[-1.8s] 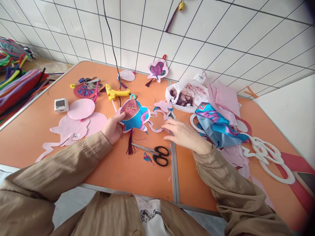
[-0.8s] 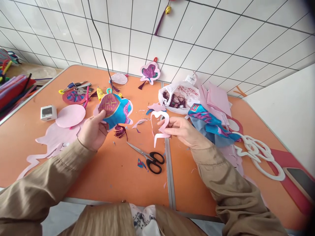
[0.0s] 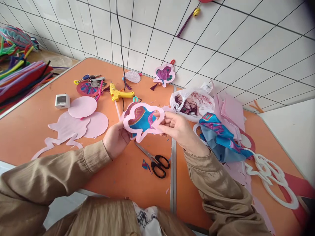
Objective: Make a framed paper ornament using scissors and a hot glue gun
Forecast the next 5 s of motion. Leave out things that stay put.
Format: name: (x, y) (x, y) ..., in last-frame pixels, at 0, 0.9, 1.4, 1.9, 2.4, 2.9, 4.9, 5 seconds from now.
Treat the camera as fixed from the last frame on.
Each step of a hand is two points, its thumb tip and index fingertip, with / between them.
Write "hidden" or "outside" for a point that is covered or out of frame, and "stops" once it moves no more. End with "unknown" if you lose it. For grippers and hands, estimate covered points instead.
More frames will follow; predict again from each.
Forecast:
blue patterned ornament with tassel: (141, 120) (140, 120) (142, 122) (148, 131) (146, 135) (146, 135) (142, 139) (142, 139)
pink paper cutout frame: (144, 121) (141, 120) (142, 123) (148, 131) (146, 136) (146, 136) (143, 140) (143, 140)
left hand: (130, 120)/(134, 117) (126, 115)/(138, 116) (130, 116)/(137, 117) (139, 122)/(146, 126) (145, 128)/(140, 132) (143, 126)/(140, 134) (142, 123)/(132, 137) (138, 120)/(135, 136)
right hand: (155, 125)/(153, 121) (152, 126)/(150, 113) (155, 119)/(155, 116) (153, 120)/(160, 129) (149, 125)/(154, 130) (152, 123)/(156, 132) (148, 128)/(155, 136) (149, 128)/(155, 135)

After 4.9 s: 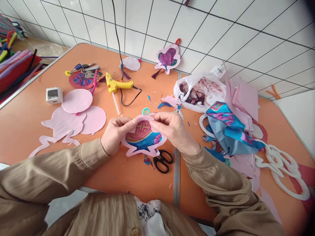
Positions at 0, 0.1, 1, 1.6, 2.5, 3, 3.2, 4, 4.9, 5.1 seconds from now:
blue patterned ornament with tassel: (142, 135) (142, 135) (150, 121) (152, 122) (151, 122) (150, 117) (148, 116) (145, 122) stops
pink paper cutout frame: (143, 136) (143, 135) (150, 122) (152, 123) (151, 123) (149, 118) (147, 117) (145, 123) stops
left hand: (141, 117)/(131, 133) (137, 114)/(134, 131) (140, 116)/(142, 128) (134, 112)/(153, 122) (145, 124)/(144, 133) (143, 120)/(142, 129) (142, 119)/(141, 128) (139, 114)/(139, 123) (136, 113)/(136, 122) (136, 112)/(136, 120)
right hand: (149, 122)/(157, 131) (150, 122)/(156, 130) (157, 109)/(161, 116) (159, 108)/(163, 116) (159, 108)/(164, 117) (173, 98)/(162, 115) (160, 111)/(161, 118) (156, 115)/(164, 124) stops

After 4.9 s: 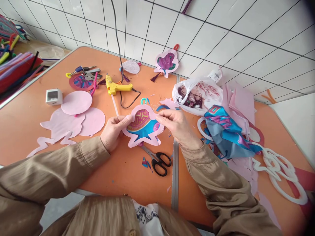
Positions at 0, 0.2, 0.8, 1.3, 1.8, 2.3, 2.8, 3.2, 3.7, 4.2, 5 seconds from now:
blue patterned ornament with tassel: (143, 125) (143, 124) (144, 123) (143, 121) (145, 121) (144, 123) (144, 119) (146, 117) (160, 111) (154, 128) (142, 126)
pink paper cutout frame: (143, 125) (143, 125) (143, 124) (143, 123) (144, 122) (144, 125) (144, 120) (146, 117) (159, 112) (153, 128) (141, 125)
left hand: (134, 115)/(135, 124) (134, 115)/(135, 123) (134, 113)/(133, 120) (134, 113)/(134, 121) (136, 114)/(138, 120) (129, 106)/(134, 117) (125, 105)/(126, 107) (128, 113)/(122, 124) (133, 115)/(136, 113) (129, 103)/(122, 113) (138, 114)/(135, 119)
right hand: (155, 116)/(162, 125) (155, 115)/(162, 125) (169, 102)/(161, 123) (171, 103)/(162, 126) (158, 111)/(164, 124) (156, 115)/(160, 123) (155, 114)/(157, 120) (158, 112)/(160, 119) (170, 107)/(172, 115) (172, 116)/(171, 124) (153, 118)/(154, 120)

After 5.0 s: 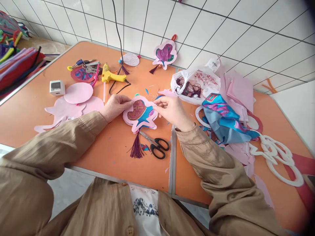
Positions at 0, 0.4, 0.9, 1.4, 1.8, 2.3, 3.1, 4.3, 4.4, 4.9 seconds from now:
blue patterned ornament with tassel: (140, 112) (139, 126) stops
pink paper cutout frame: (140, 113) (145, 110) (149, 113) (149, 110) (146, 111) (141, 109) (138, 108) (147, 125) (147, 125) (141, 119)
black-handled scissors: (154, 144) (154, 144) (154, 144) (152, 143) (158, 144) (171, 141) (178, 149) (167, 128) (172, 128) (167, 135)
left hand: (137, 102)/(134, 107) (127, 91)/(130, 104) (143, 112)/(141, 118) (140, 111)/(144, 116) (140, 113)/(144, 118) (139, 118)/(142, 114) (137, 114)/(140, 112) (152, 140)/(148, 139) (150, 134)/(147, 134) (147, 131)/(145, 130)
right hand: (152, 106)/(153, 108) (156, 103)/(161, 107) (165, 101)/(168, 103) (158, 149)/(155, 147) (166, 148)/(160, 147) (179, 147)/(162, 138) (190, 158)/(187, 156) (156, 135)/(154, 122) (161, 139)/(159, 125) (166, 143)/(168, 145)

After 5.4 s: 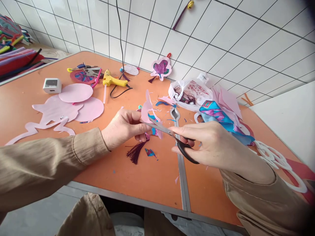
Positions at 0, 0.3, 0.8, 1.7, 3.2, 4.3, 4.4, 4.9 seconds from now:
pink paper cutout frame: (150, 113) (152, 115) (152, 118) (151, 118) (152, 118) (152, 118) (153, 118) (157, 127)
black-handled scissors: (175, 136) (173, 136) (173, 137) (171, 138) (172, 138) (187, 136) (205, 132) (169, 122)
left hand: (162, 131)/(154, 131) (163, 133)/(153, 135) (163, 133)/(155, 133) (162, 135)/(154, 136) (158, 132)/(156, 134) (158, 128)/(154, 129) (158, 127)/(153, 130) (165, 140)/(156, 139)
right hand: (174, 144)/(172, 141) (173, 141)/(174, 143) (174, 141)/(169, 139) (170, 142)/(167, 141) (172, 143)/(170, 142) (185, 145)/(185, 142) (189, 138)/(186, 130) (164, 130)/(160, 102)

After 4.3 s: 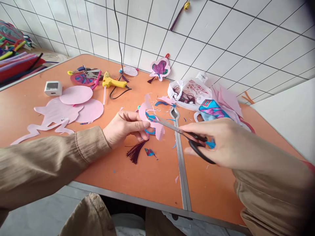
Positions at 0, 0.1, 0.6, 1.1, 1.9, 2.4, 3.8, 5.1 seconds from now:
pink paper cutout frame: (151, 117) (151, 117) (156, 126) (155, 126) (155, 126) (154, 117) (151, 117) (146, 111)
black-handled scissors: (186, 135) (203, 130) (167, 121) (164, 124) (165, 123) (182, 108) (181, 112) (165, 131)
left hand: (156, 127)/(152, 128) (156, 126)/(152, 129) (163, 139)/(155, 138) (163, 140)/(154, 140) (160, 140)/(157, 140) (156, 126)/(154, 129) (157, 126)/(154, 124) (154, 119)/(148, 124)
right hand: (183, 144)/(184, 141) (187, 136)/(184, 128) (163, 129)/(157, 101) (160, 132)/(151, 108) (163, 132)/(151, 111) (170, 115)/(169, 101) (168, 127)/(165, 105) (158, 143)/(168, 138)

